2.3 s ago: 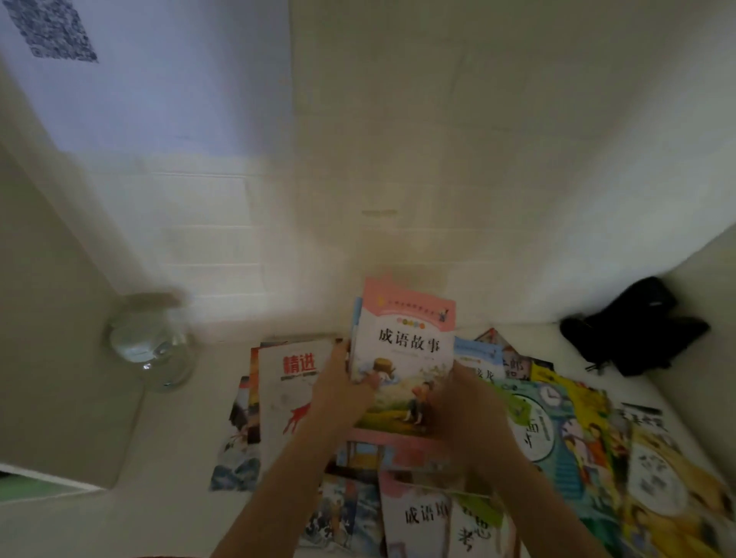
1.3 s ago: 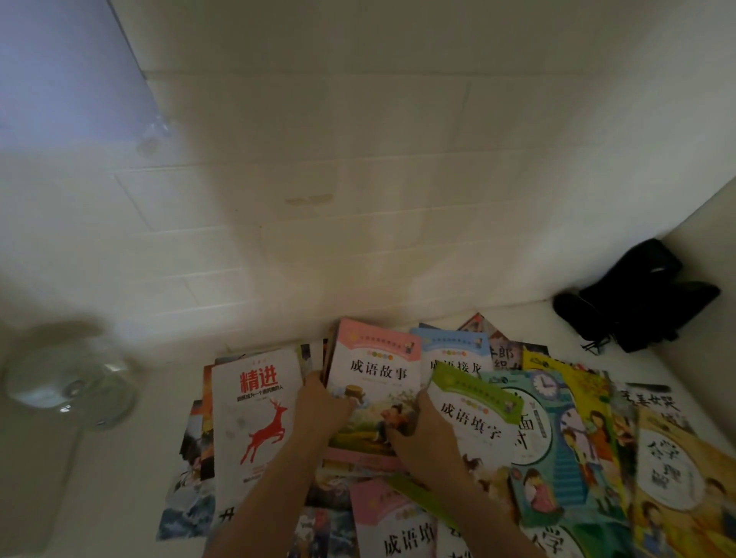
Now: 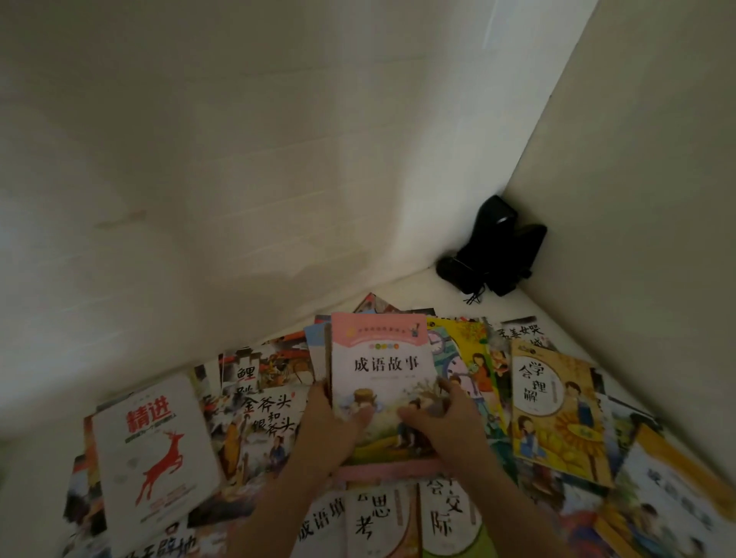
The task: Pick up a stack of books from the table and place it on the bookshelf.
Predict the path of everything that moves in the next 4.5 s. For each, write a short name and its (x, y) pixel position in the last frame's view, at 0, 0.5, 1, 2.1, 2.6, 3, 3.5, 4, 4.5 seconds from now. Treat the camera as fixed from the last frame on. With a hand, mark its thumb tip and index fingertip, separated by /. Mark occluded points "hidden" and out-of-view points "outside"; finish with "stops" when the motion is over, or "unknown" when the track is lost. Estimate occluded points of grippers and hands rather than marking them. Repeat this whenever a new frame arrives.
stack of books with pink cover: (385, 391) (439, 376) (489, 338) (484, 348) (473, 351) hidden hidden hidden hidden
left hand: (373, 405)/(337, 373) (430, 396)/(384, 374) (447, 358)/(422, 311) (450, 386)/(427, 334) (438, 361)/(411, 319) outside unknown
right hand: (401, 412)/(431, 383) (446, 387)/(474, 365) (479, 356)/(497, 321) (474, 376)/(478, 350) (472, 385)/(483, 341) outside/(17, 307) unknown

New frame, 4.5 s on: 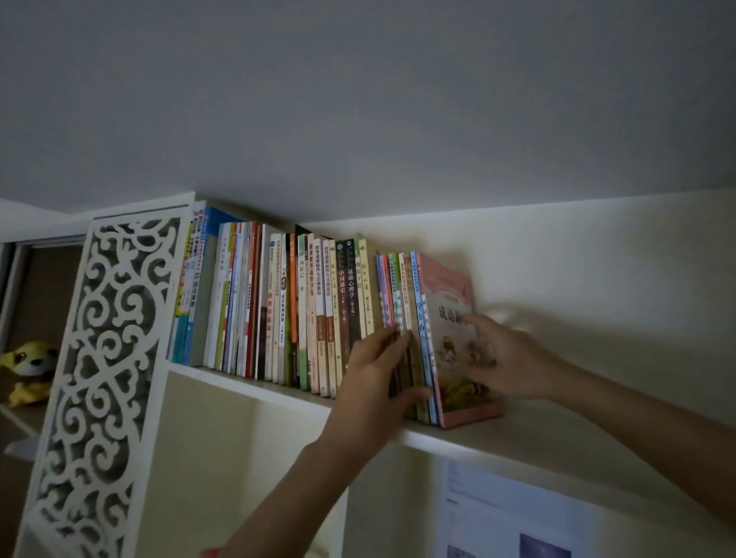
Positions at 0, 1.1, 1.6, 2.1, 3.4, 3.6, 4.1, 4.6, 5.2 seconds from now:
stack of books with pink cover: (443, 339) (434, 334) (459, 338) hidden hidden hidden hidden hidden hidden
left hand: (429, 387)/(407, 320) (412, 397)/(403, 317) (518, 447)/(524, 437) unknown
right hand: (449, 375)/(450, 320) (425, 403)/(442, 299) (534, 450)/(517, 453) unknown

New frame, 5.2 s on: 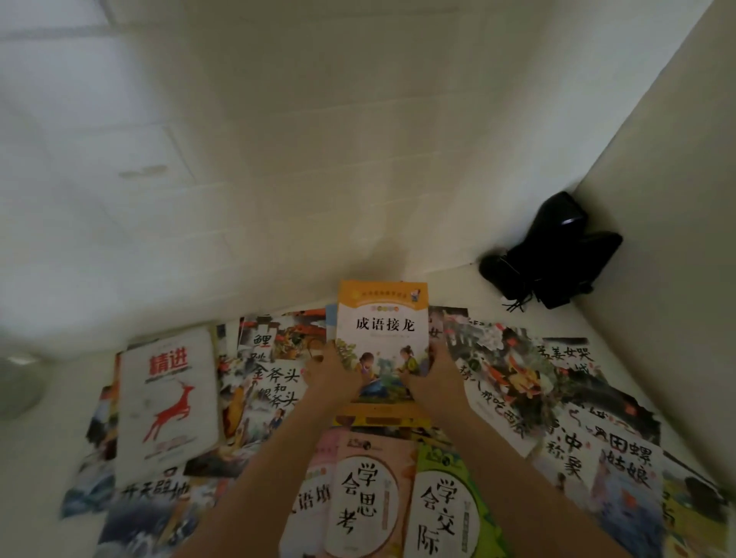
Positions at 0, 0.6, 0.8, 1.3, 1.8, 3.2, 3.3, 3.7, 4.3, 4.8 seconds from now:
stack of books with orange cover: (383, 343) (448, 406) outside outside outside outside outside (277, 464) (290, 457) (297, 514)
white book with red deer: (168, 399) (168, 399) (168, 399) (168, 399) (168, 399) (168, 399) (168, 399) (168, 399) (171, 399) (265, 406)
left hand: (378, 368)/(341, 340) (438, 434)/(381, 341) outside/(451, 478) (444, 553)/(432, 517) (372, 531)/(344, 481) (310, 528)/(281, 501) (308, 537)/(270, 507) (286, 441)/(238, 394) (182, 438)/(114, 436) (223, 444)/(229, 433)
right hand: (400, 369)/(423, 339) (464, 430)/(508, 395) outside/(551, 542) outside/(520, 551) (416, 548)/(441, 511) (324, 521)/(350, 493) (327, 520)/(355, 486) (320, 418)/(354, 388) (326, 433)/(383, 396) (363, 405)/(349, 408)

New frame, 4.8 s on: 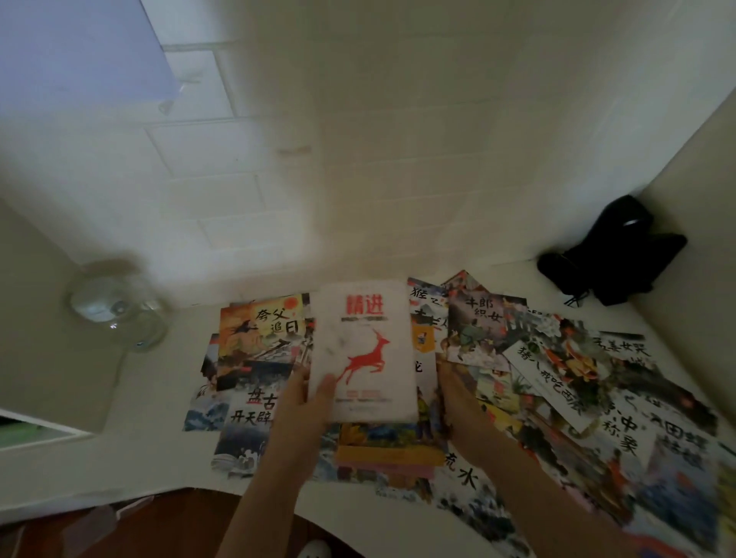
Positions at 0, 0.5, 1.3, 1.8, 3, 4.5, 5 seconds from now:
stack of books with orange cover: (393, 435) (391, 398) (399, 326) (250, 262) hidden hidden hidden
white book with red deer: (362, 351) (394, 396) (394, 367) (264, 294) hidden hidden hidden
left hand: (332, 375)/(334, 369) (390, 399)/(361, 373) (367, 378)/(336, 318) (213, 316)/(137, 233) unknown
right hand: (438, 365)/(420, 370) (409, 400)/(419, 377) (390, 377)/(432, 333) (256, 329)/(307, 240) unknown

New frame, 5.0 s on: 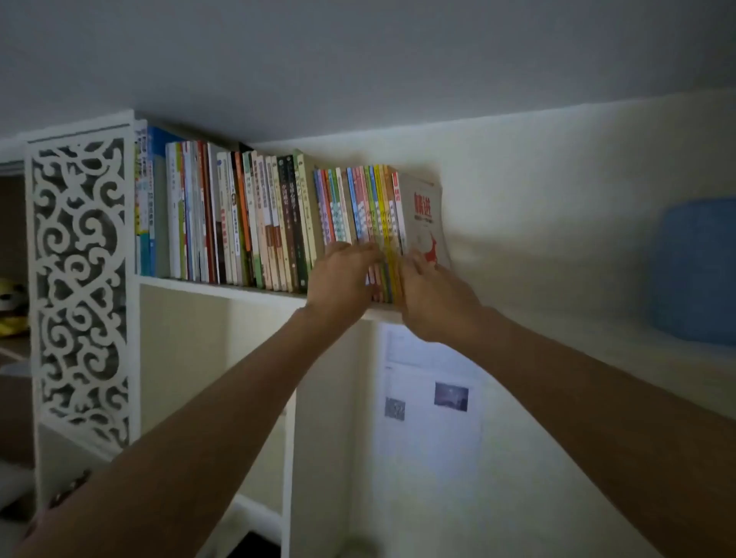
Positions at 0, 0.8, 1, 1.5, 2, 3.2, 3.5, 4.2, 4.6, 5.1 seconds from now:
left hand: (374, 280)/(386, 249) outside outside outside outside outside outside outside outside outside
right hand: (405, 298)/(400, 253) outside outside outside outside outside outside outside outside outside

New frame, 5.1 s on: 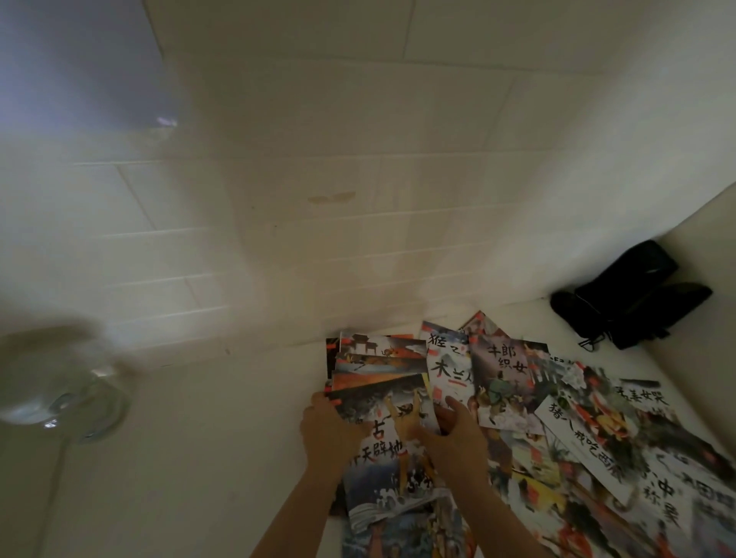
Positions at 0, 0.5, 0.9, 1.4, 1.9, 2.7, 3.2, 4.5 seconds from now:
stack of thin illustrated booklets: (388, 446) (391, 451) (396, 465) (374, 448) (589, 403) (541, 424) (546, 438) (387, 450)
left hand: (373, 422)/(332, 401) (372, 412)/(337, 392) (378, 444)/(356, 402) (319, 416)/(298, 372) (478, 377)/(466, 325) (462, 424)/(460, 388) (465, 439)/(451, 398) (346, 452)/(320, 430)
right hand: (416, 424)/(445, 396) (417, 441)/(456, 411) (419, 444)/(452, 416) (406, 451)/(416, 397) (573, 404)/(617, 351) (542, 423)/(563, 416) (542, 440)/(567, 403) (403, 462)/(413, 449)

